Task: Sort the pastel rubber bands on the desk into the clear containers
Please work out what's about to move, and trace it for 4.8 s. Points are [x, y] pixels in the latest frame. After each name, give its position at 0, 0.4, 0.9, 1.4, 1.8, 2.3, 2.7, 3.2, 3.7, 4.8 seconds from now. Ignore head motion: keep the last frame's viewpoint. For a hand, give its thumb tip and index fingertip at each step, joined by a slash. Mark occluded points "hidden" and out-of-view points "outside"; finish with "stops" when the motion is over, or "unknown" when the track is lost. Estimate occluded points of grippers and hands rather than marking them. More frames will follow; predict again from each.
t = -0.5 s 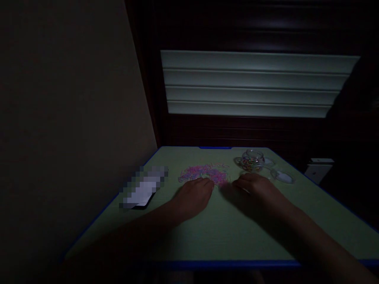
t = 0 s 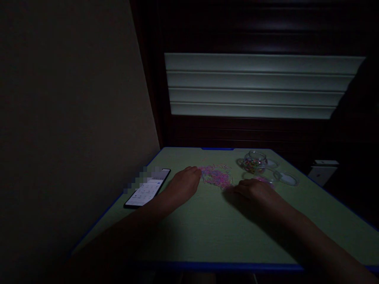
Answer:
small pastel rubber band: hidden hidden hidden hidden [210, 179] [215, 182] [222, 187] [225, 189] stops
left hand: [199, 177]/[201, 180] [212, 184]/[215, 184] [214, 184]/[215, 185] [212, 184]/[213, 186] [212, 179]/[214, 179] [215, 181]/[216, 184] [220, 187]/[222, 189] [222, 190]/[223, 193] stops
right hand: [236, 193]/[236, 198] [236, 194]/[236, 198] [236, 195]/[235, 199] [236, 194]/[237, 198] [237, 194]/[237, 198] [236, 194]/[236, 197] [230, 197]/[229, 194] [229, 199]/[227, 201] [230, 196]/[228, 200] [232, 196]/[228, 201]

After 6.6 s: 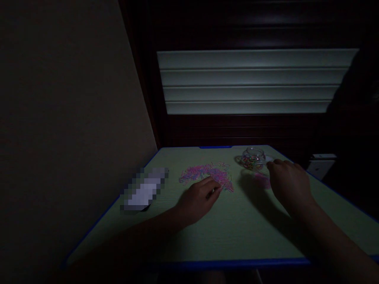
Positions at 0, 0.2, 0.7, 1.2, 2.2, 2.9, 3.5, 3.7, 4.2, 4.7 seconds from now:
left hand: [219, 190]/[220, 193] [219, 190]/[221, 193] [218, 190]/[219, 193] [204, 181]/[205, 184] [197, 187]/[202, 188] [198, 187]/[203, 188] [197, 187]/[203, 187] [198, 187]/[203, 187] [204, 186]/[204, 188] [207, 186]/[208, 187]
right hand: [276, 172]/[271, 174] [276, 172]/[270, 173] [255, 171]/[253, 173] [235, 190]/[237, 195] stops

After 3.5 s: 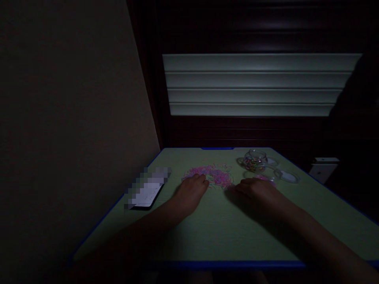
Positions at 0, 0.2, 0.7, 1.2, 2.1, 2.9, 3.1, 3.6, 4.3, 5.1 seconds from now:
small pink rubber band: hidden hidden hidden [212, 180] [225, 186] [228, 187] [228, 187] [239, 176] [267, 167] hidden
left hand: [200, 188]/[205, 188] [200, 188]/[206, 188] [206, 187]/[207, 189] [209, 187]/[211, 188] [220, 193]/[221, 194] stops
right hand: [238, 192]/[238, 197] [238, 192]/[239, 197] [237, 192]/[239, 197] [237, 193]/[239, 197] [236, 193]/[229, 189] [238, 194]/[233, 197] [238, 193]/[233, 196] [248, 179]/[245, 182] [277, 172]/[273, 175] [275, 173]/[272, 176]

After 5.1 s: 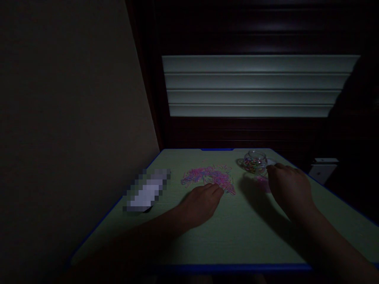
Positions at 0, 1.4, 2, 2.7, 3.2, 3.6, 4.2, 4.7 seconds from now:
small pink rubber band: hidden hidden hidden hidden hidden [212, 181] [225, 185] [225, 188]
left hand: [219, 197]/[220, 198] [206, 185]/[208, 187] [210, 186]/[212, 188] [210, 186]/[211, 189] [210, 184]/[212, 186] [211, 184]/[213, 186] [218, 191]/[218, 192] [220, 194]/[219, 195]
right hand: [275, 175]/[271, 177] [239, 194]/[240, 199] [238, 195]/[238, 201] [236, 196]/[238, 200] [237, 195]/[239, 200] [237, 195]/[238, 199] [233, 192]/[230, 188] [234, 193]/[232, 197]

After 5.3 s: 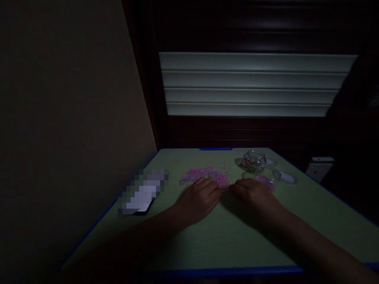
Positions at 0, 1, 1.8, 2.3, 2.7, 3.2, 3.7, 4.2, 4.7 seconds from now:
small pink rubber band: [225, 188] [256, 165] [270, 168] hidden hidden hidden hidden hidden hidden
left hand: [220, 196]/[220, 196] [219, 195]/[218, 197] [218, 195]/[217, 196] [218, 195]/[217, 196] [218, 195]/[217, 197] [218, 195]/[217, 196] [213, 190]/[214, 193] [210, 187]/[211, 189] [207, 189]/[210, 192]
right hand: [235, 192]/[233, 195] [264, 174]/[258, 172] [280, 173]/[276, 176] [280, 174]/[276, 177] [279, 174]/[275, 177] [258, 177]/[256, 177] [237, 195]/[237, 199] stops

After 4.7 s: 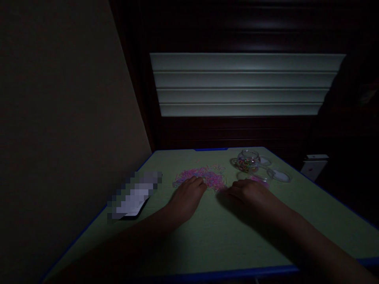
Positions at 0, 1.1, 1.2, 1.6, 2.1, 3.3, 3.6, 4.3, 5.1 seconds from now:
small pink rubber band: hidden hidden [206, 180] [213, 186] [219, 189] [221, 189] [230, 183] [261, 167] [260, 168]
left hand: [201, 191]/[205, 193] [199, 188]/[205, 189] [200, 188]/[205, 189] [206, 193]/[212, 193] [208, 196]/[215, 194] stops
right hand: [231, 196]/[231, 199] [230, 196]/[232, 200] [230, 196]/[231, 200] [228, 195]/[226, 196] [227, 198]/[225, 199] [231, 195]/[228, 198] [238, 185]/[237, 190] [270, 172]/[268, 177] [266, 171]/[266, 176]

